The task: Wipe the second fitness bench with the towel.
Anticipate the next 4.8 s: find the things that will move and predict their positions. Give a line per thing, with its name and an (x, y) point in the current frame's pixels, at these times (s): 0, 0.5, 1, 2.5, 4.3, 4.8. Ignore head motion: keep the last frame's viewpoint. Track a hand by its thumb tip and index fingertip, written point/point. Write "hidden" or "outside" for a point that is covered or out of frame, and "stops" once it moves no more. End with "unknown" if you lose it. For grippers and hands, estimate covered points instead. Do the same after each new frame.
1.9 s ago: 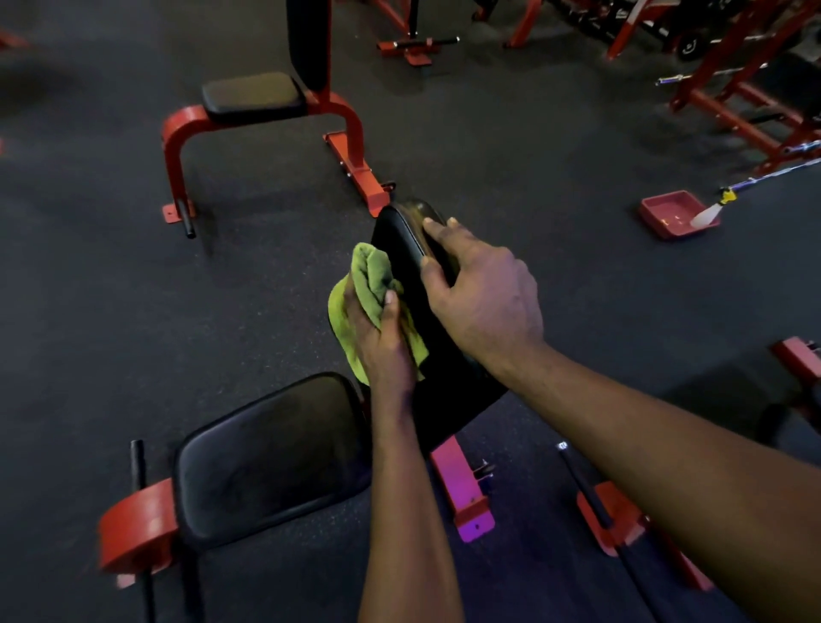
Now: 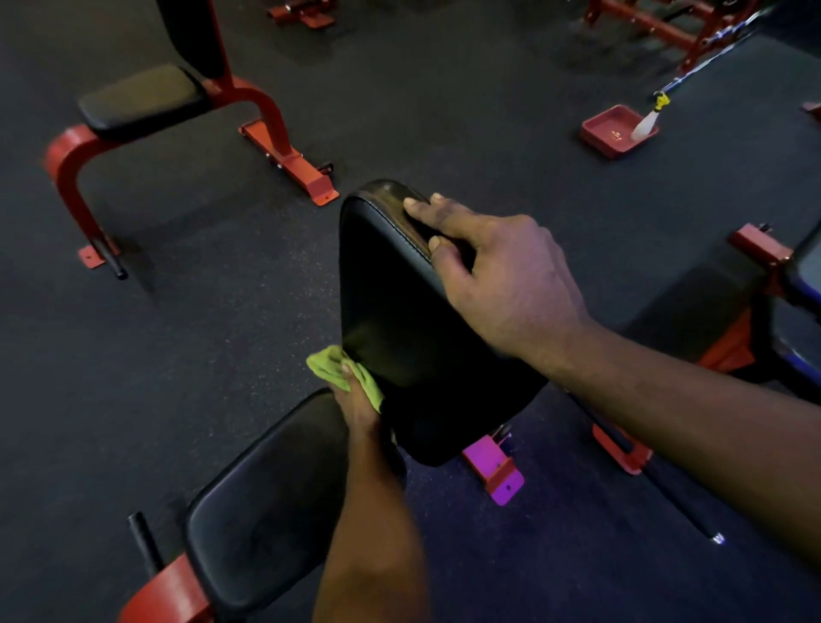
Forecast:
green and black microfiber towel: hidden hidden (516, 343) (391, 213) (333, 243) (337, 291)
right hand: (436, 233)/(418, 187) (459, 217)/(446, 207) (532, 316)/(523, 333) (571, 304)/(519, 323) (565, 319)/(521, 348) (563, 318)/(528, 350)

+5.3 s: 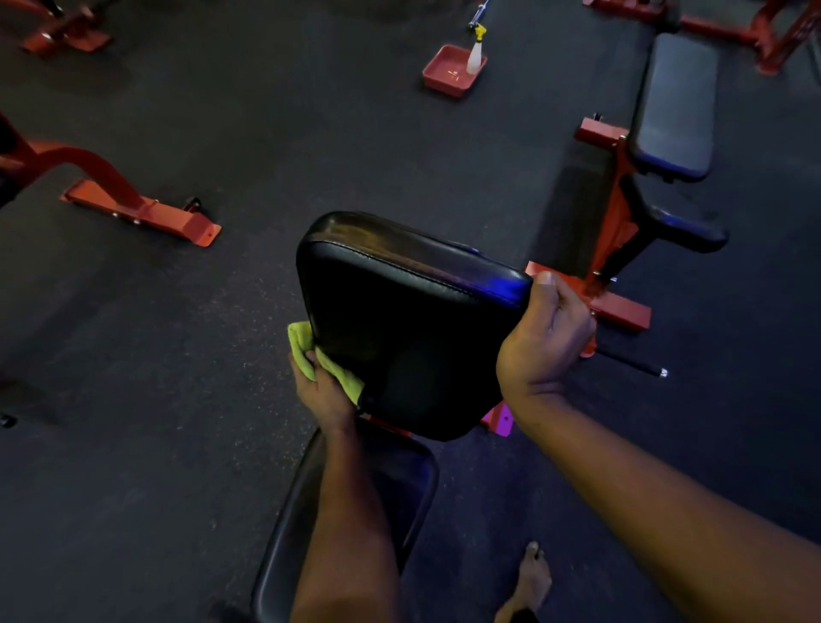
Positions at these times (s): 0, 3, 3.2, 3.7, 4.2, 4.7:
green and black microfiber towel: (321, 360) hidden hidden hidden (550, 388) (493, 341)
right hand: (546, 277)/(534, 315) (411, 225)/(367, 215) (412, 224)/(366, 211) (406, 222)/(363, 210) (446, 221)/(399, 221) (499, 224)/(472, 247)

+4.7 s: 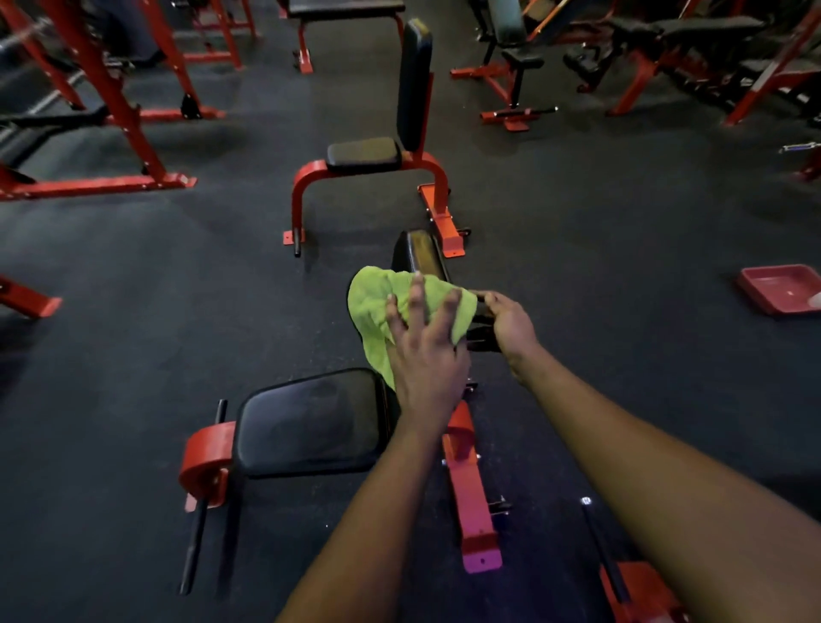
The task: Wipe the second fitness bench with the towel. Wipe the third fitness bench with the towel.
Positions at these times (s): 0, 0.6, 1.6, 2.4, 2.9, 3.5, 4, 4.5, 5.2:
green and black microfiber towel: (399, 316) (346, 320) outside outside outside outside (107, 54) (237, 56) (306, 105)
left hand: (459, 338)/(454, 290) (320, 270)/(312, 257) outside outside outside outside (87, 19)/(93, 14) (221, 30)/(220, 31) (289, 108)/(293, 110)
right hand: (488, 297)/(466, 297) (390, 305)/(384, 246) outside outside outside outside (140, 35)/(140, 42) (267, 40)/(267, 50) (322, 93)/(324, 97)

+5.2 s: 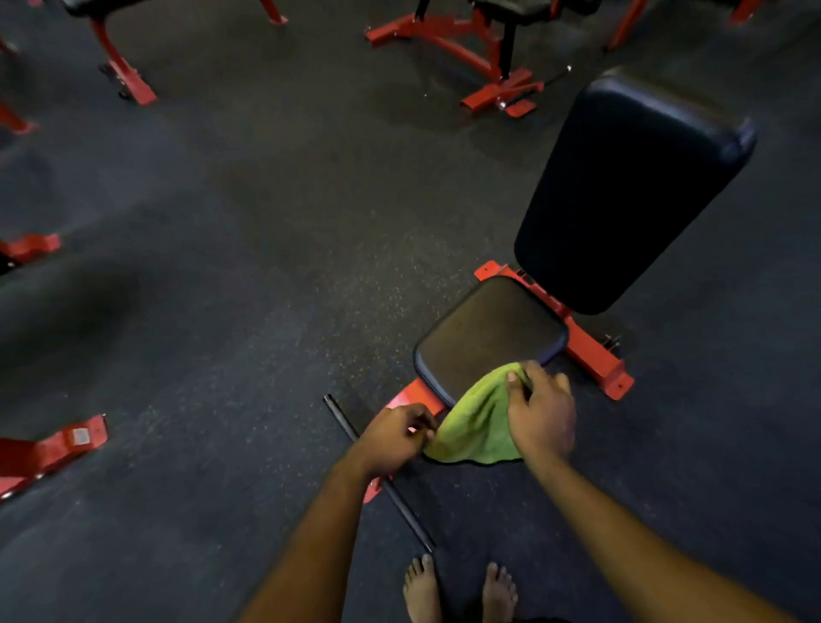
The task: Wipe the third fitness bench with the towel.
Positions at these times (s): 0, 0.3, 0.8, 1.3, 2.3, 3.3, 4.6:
green and black microfiber towel: (480, 421) (478, 364) (480, 369) (470, 379) (460, 381) (456, 361) (469, 375)
left hand: (424, 434)/(433, 432) (396, 385)/(396, 392) (390, 383)/(393, 388) stops
right hand: (515, 377)/(518, 376) (438, 375)/(444, 342) (432, 371)/(450, 329) (424, 381)/(423, 352) (421, 391)/(410, 374) (411, 357)/(410, 338) (425, 366)/(421, 348)

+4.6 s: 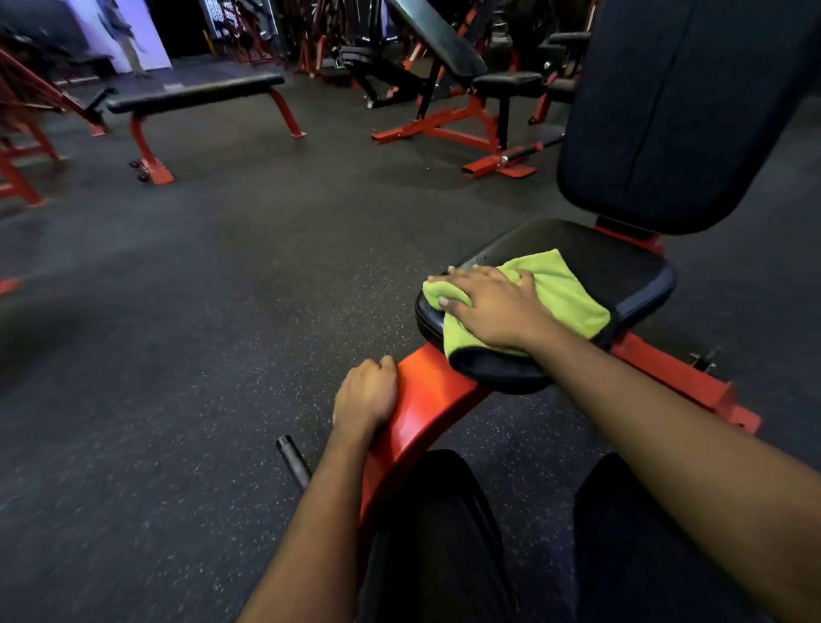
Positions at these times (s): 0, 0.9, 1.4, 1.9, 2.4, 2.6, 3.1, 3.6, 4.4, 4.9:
green and black microfiber towel: (520, 312) (566, 308) (588, 314) (614, 310) (592, 321) (572, 301) (557, 287) (532, 256) (561, 292) (550, 285)
left hand: (381, 356)/(379, 373) (421, 287)/(427, 291) (419, 289)/(428, 292) (419, 287)/(427, 293) (420, 285)/(425, 289) (415, 287)/(415, 299) (410, 323)/(398, 348) (407, 335)/(400, 360) (394, 343)/(389, 367) (399, 290)/(405, 327)
right hand: (439, 298)/(430, 275) (485, 287)/(486, 266) (523, 289)/(525, 270) (552, 268)/(565, 254) (523, 296)/(519, 271) (494, 283)/(483, 259) (484, 298)/(462, 274) (463, 255)/(451, 244) (492, 302)/(467, 282) (480, 295)/(456, 274)

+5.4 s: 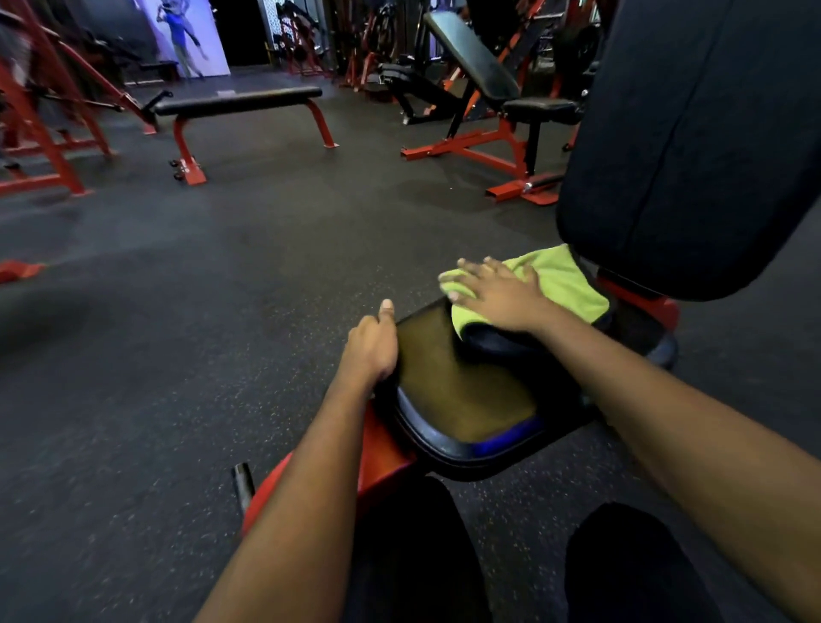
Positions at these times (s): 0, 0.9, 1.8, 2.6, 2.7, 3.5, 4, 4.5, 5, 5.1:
green and black microfiber towel: (526, 298) (553, 281) (634, 345) (612, 317) (588, 301) (489, 328) (465, 369) (586, 331) (501, 349) (503, 354)
left hand: (385, 303)/(374, 325) (379, 302)/(371, 325) (380, 304)/(368, 326) (378, 303)/(369, 325) (377, 302)/(369, 323) (315, 374)/(327, 403) (313, 410)/(313, 423) (317, 404)/(315, 422) (330, 380)/(329, 405) (332, 377)/(333, 404)
right hand: (449, 299)/(442, 281) (491, 269)/(492, 258) (569, 307)/(576, 282) (554, 280)/(555, 260) (532, 265)/(531, 251) (399, 324)/(390, 307) (368, 372)/(356, 348) (516, 309)/(511, 288) (406, 420)/(409, 328) (440, 483)/(417, 353)

